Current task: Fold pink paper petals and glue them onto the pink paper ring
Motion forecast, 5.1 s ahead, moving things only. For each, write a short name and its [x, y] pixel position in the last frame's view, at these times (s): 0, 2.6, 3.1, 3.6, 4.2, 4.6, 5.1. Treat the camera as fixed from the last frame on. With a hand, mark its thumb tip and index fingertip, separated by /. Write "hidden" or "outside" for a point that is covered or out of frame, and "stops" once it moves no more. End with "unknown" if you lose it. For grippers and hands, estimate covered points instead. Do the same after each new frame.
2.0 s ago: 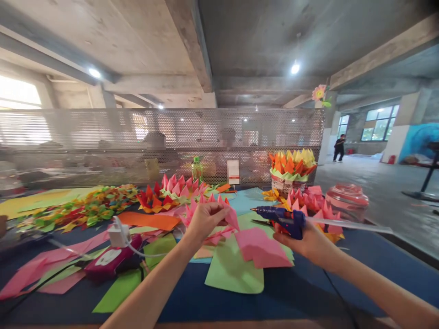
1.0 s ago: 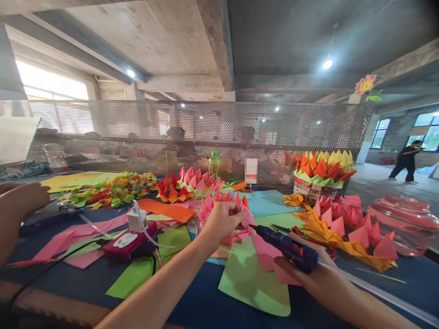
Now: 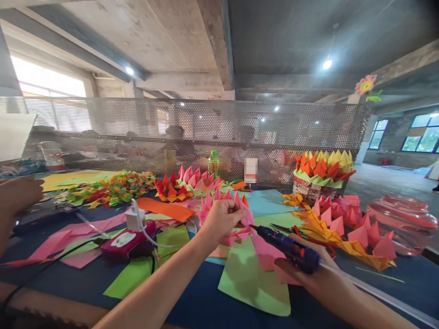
blue hot glue gun: [294, 249] hidden hidden outside hidden hidden hidden
folded pink paper petal: [247, 217] [243, 208] [244, 212] [242, 215] [246, 223] [250, 211] [250, 210]
left hand: [248, 211]/[245, 217] [246, 202]/[243, 206] [246, 205]/[244, 211] [246, 208]/[242, 216] [251, 216]/[247, 224] [238, 209]/[241, 199] [209, 226]/[212, 234]

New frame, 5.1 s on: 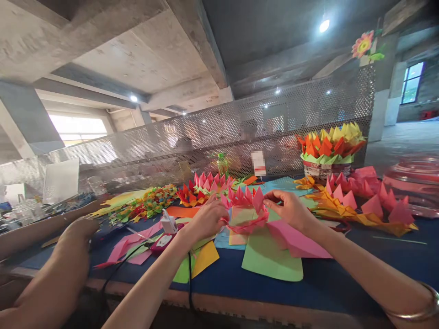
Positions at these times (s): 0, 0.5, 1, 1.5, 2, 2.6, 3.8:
folded pink paper petal: [258, 200] [256, 202] [254, 209] [261, 222] [258, 227] [257, 233] [257, 236]
pink paper petal ring: [245, 211] [247, 214] [244, 215] [242, 217] [255, 217] stops
left hand: [226, 220]/[230, 225] [249, 239]/[249, 231] [248, 240]/[249, 240] [248, 244]/[248, 246] [252, 246]/[250, 247] [251, 245]/[249, 248] [246, 237]/[245, 243]
right hand: [264, 202]/[262, 203] [262, 206]/[260, 207] [261, 211]/[258, 211] [266, 222]/[263, 224] [262, 225]/[259, 229] [264, 232]/[261, 236] [267, 235]/[262, 239]

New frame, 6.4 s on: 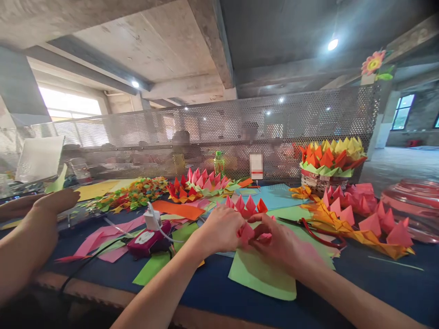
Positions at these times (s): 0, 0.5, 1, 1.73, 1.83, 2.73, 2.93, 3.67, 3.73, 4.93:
pink paper petal ring: [248, 220] [247, 220] [247, 221] [246, 221] [246, 220] [243, 219] [243, 219] [241, 214] stops
right hand: [253, 241]/[249, 225] [248, 242]/[248, 235] [248, 246]/[247, 234] [251, 245]/[246, 231] [252, 242]/[248, 227] [280, 215]/[275, 214] [280, 217]/[276, 220] [271, 222]/[265, 223] [271, 219]/[267, 221] [284, 231]/[287, 228]

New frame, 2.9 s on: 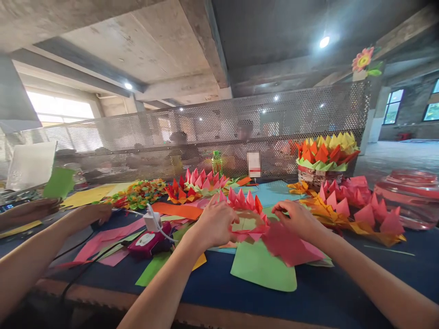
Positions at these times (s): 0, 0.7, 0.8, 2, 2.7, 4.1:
pink paper petal ring: [243, 216] [240, 211] [241, 211] [242, 211] [240, 211] [235, 211]
left hand: [238, 239]/[237, 228] [231, 222]/[231, 232] [229, 223]/[231, 232] [262, 232]/[260, 221] [262, 225]/[259, 230] [255, 227]/[254, 233]
right hand: [278, 212]/[275, 215] [270, 218]/[264, 219] [270, 215]/[266, 217] [283, 225]/[286, 222] [276, 212]/[267, 209] [265, 227]/[261, 229]

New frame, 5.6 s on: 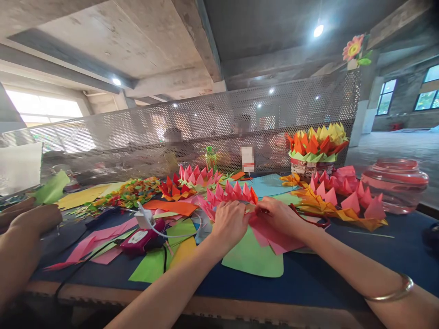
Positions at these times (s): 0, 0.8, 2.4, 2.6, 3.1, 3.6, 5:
pink paper petal ring: [229, 207] [232, 204] [236, 205] [236, 205] [236, 207] [238, 199] [241, 200]
left hand: [252, 214]/[244, 215] [254, 215]/[251, 210] [242, 204]/[242, 205] [206, 182]/[202, 185] [218, 192]/[212, 207] unknown
right hand: [260, 212]/[258, 216] [264, 207]/[261, 211] [271, 229]/[272, 221] [270, 228]/[273, 221] [262, 206]/[260, 207] [262, 203]/[260, 199] [272, 207]/[261, 197]

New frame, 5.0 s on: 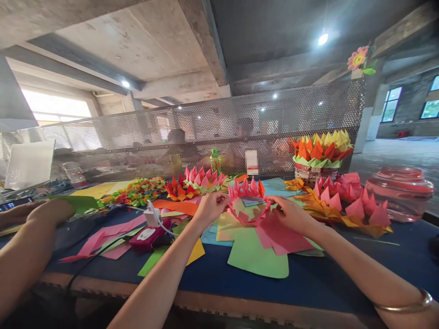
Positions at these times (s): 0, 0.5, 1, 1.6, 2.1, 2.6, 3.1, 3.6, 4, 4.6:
pink paper square: [277, 233] [277, 233] [278, 234] [268, 221] [254, 201] [253, 206] [252, 204] [256, 204] [256, 205] [255, 207]
right hand: [277, 210]/[266, 199] [273, 220]/[269, 218] [277, 233]/[281, 230] [264, 203]/[268, 211] [261, 204]/[261, 207] [266, 199]/[261, 194] [262, 210]/[257, 204] [264, 202]/[272, 208] [262, 202]/[265, 194] [263, 202]/[269, 212]

